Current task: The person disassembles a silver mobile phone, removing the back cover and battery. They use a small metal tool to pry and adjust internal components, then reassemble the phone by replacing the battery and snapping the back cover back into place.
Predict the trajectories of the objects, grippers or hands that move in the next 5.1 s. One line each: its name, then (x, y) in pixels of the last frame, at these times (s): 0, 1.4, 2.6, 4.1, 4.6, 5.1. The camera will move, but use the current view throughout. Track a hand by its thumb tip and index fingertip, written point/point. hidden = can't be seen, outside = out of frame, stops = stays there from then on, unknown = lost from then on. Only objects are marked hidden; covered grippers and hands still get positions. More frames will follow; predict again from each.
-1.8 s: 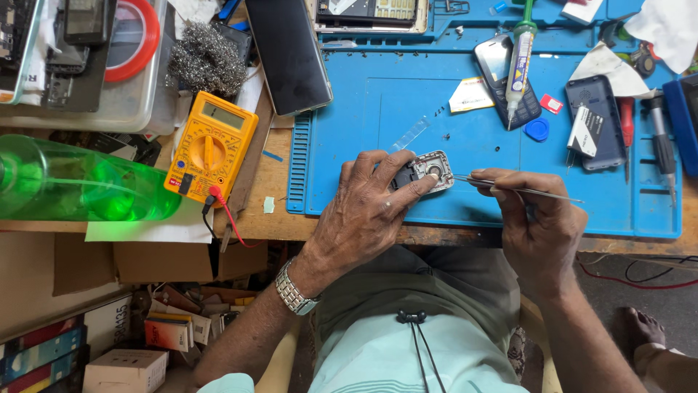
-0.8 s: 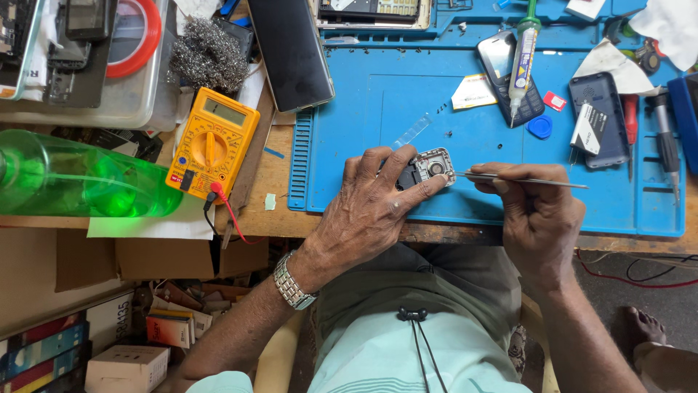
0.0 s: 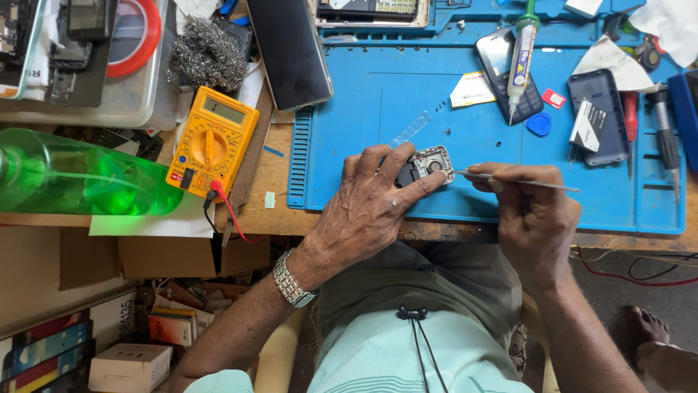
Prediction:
silver phone body: (421, 171) (420, 177) (413, 175) (449, 200) stops
metal tweezers: (516, 180) (664, 174) (584, 179) stops
left hand: (409, 201)/(444, 177) (412, 202)/(447, 186) (390, 212)/(387, 155) (456, 176)/(454, 148) (449, 178)/(444, 173) (451, 172)/(450, 167)
right hand: (497, 177)/(504, 171) (580, 160)/(587, 158) (527, 179)/(538, 159) (479, 186)/(472, 161) (466, 184)/(463, 159) (465, 181)/(458, 163)

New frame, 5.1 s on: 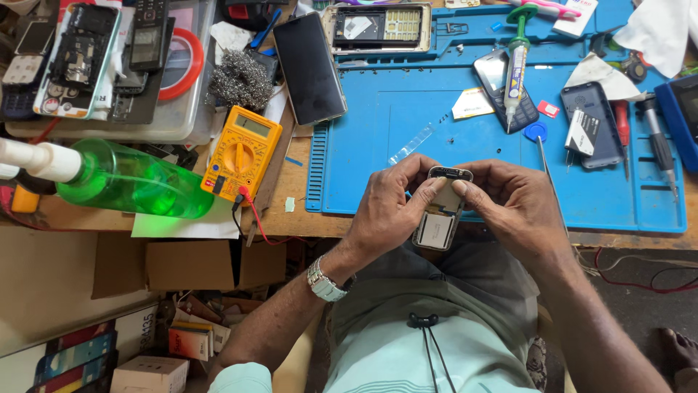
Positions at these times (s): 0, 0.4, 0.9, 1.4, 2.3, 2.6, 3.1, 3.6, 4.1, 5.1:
silver phone body: (442, 209) (440, 204) (442, 203) (435, 213) (436, 197) (438, 199) (440, 204) (403, 184) (419, 186) (403, 209)
white tissue: (657, 33) (657, 33) (657, 33) (657, 33) (657, 33) (657, 33) (657, 33) (657, 33) (656, 17) (612, 41)
left hand: (444, 179)/(444, 177) (441, 173)/(439, 168) (439, 183)/(439, 166) (435, 176)/(436, 180) (415, 160)/(427, 169) (416, 161)/(430, 168) (435, 176)/(432, 173) (406, 165)/(416, 147) (421, 206)/(429, 153) (386, 241)/(376, 188)
right hand: (458, 190)/(452, 174) (455, 185)/(449, 166) (452, 192)/(445, 166) (451, 185)/(448, 182) (452, 208)/(444, 196) (452, 172)/(453, 144) (451, 180)/(448, 162) (635, 71)/(637, 57) (654, 30)/(685, 17) (651, 41)/(676, 13)

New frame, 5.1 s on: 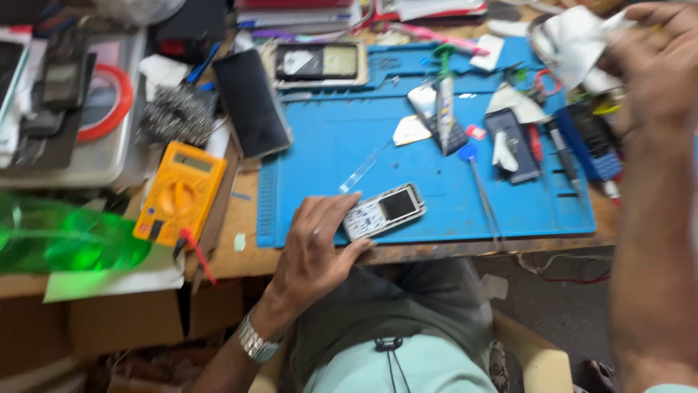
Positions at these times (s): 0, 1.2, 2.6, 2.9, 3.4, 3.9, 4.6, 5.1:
silver phone body: (384, 212) (405, 191) (411, 181) (404, 175) (421, 175) (433, 181) hidden hidden
white tissue: (578, 44) (428, 170) (539, 163) stops
syringe with green plunger: (445, 100) (445, 100) (445, 100) (445, 100) (533, 48) (527, 60) stops
dark phone front cover with keypad: (437, 119) (437, 119) (437, 119) (437, 119) (437, 119) (515, 76) (463, 190) (458, 191)
left hand: (368, 244)/(356, 192) (399, 220)/(387, 169) (399, 212)/(383, 165) (400, 212)/(377, 162) (413, 217)/(392, 164) (430, 235)/(405, 168) (405, 223)/(393, 172) (415, 215)/(404, 164)
right hand: (612, 44)/(633, 18) (418, 259)/(435, 184) (566, 176)/(581, 155) (556, 105)/(565, 88) (529, 68)/(553, 33) (506, 103)/(540, 50) (453, 214)/(477, 173) (449, 215)/(474, 172)

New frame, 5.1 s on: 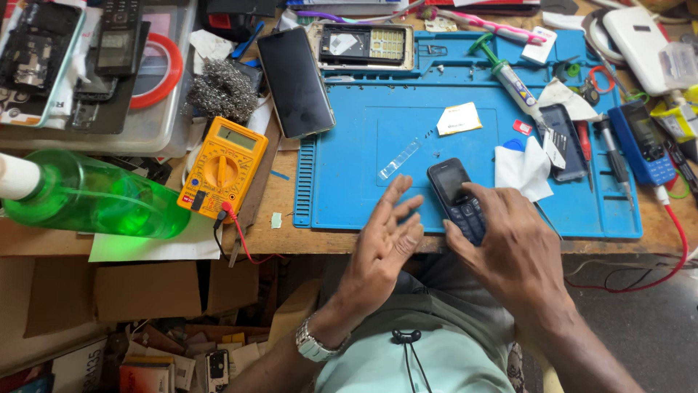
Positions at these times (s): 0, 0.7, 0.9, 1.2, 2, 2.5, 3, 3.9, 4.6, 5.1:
silver phone body: hidden (446, 220) (445, 222) (444, 227) (425, 235) (428, 195) (426, 197) (443, 191) (435, 194) (435, 196)
dark phone front cover with keypad: (458, 201) (452, 195) (453, 200) (453, 204) (423, 223) (430, 203) (427, 194) (447, 188) (439, 200) (438, 202)
left hand: (417, 224)/(405, 178) (442, 210)/(448, 176) (441, 209)/(445, 188) (443, 219)/(447, 192) (420, 192)/(424, 173) (413, 205)/(419, 181) (411, 204)/(417, 185) (427, 197)/(432, 173) (425, 204)/(427, 182) (419, 208)/(422, 184)
right hand: (447, 226)/(470, 186) (465, 213)/(467, 184) (465, 217)/(467, 189) (465, 214)/(465, 193) (445, 223)/(437, 198) (444, 205)/(440, 179) (438, 205)/(438, 184) (450, 201)/(451, 171) (450, 204)/(449, 179) (456, 205)/(452, 183)

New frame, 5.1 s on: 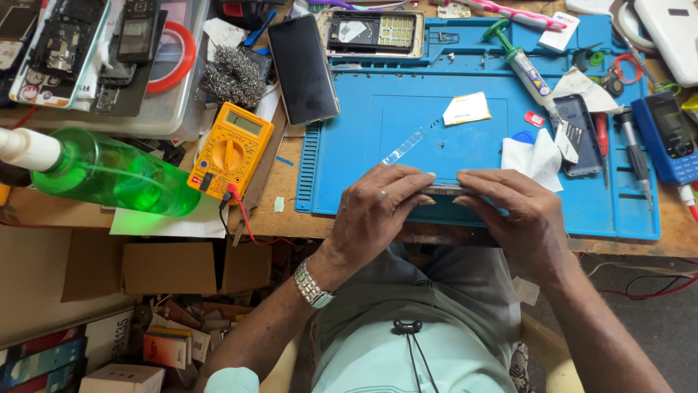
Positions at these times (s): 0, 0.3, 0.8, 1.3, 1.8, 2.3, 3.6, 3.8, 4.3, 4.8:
silver phone body: (444, 190) (443, 189) (441, 187) (444, 190) (422, 174) (422, 167) (434, 171) (435, 170) hidden hidden
dark phone front cover with keypad: (444, 194) (456, 182) (441, 193) (441, 195) (419, 181) (412, 170) (420, 169) (423, 168) (432, 172) (436, 191)
left hand: (427, 201)/(431, 177) (424, 203)/(438, 190) (423, 195)/(426, 179) (439, 199)/(439, 185) (419, 174)/(392, 134) (421, 156)/(415, 117) (433, 183)/(434, 120) (433, 188)/(434, 103) (426, 205)/(445, 85) (432, 216)/(458, 115)
right hand: (466, 199)/(462, 177) (477, 199)/(488, 156) (459, 202)/(458, 178) (453, 201)/(454, 184) (441, 208)/(445, 181) (443, 211)/(429, 179) (434, 139)/(434, 133) (436, 140)/(435, 113) (453, 155)/(444, 125) (455, 188)/(446, 149)

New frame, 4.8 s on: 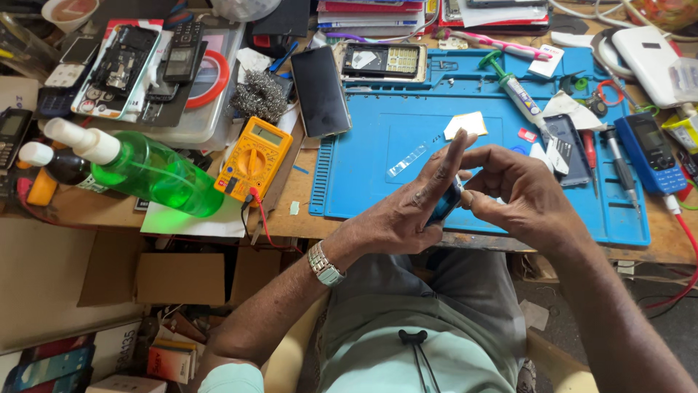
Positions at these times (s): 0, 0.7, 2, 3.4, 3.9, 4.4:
silver phone body: hidden (445, 176) (454, 177) (441, 207) stops
dark phone front cover with keypad: (446, 202) (447, 187) (443, 182) (432, 209) stops
left hand: (443, 227)/(464, 131) (436, 187)/(428, 181) (443, 208)/(454, 155) (451, 248)/(445, 155) (459, 256)/(443, 157) (456, 255)/(441, 156)
right hand: (464, 200)/(455, 166) (468, 181)/(471, 153) (465, 188)/(465, 158) (457, 234)/(450, 203) (444, 201)/(437, 178) (446, 196)/(435, 182)

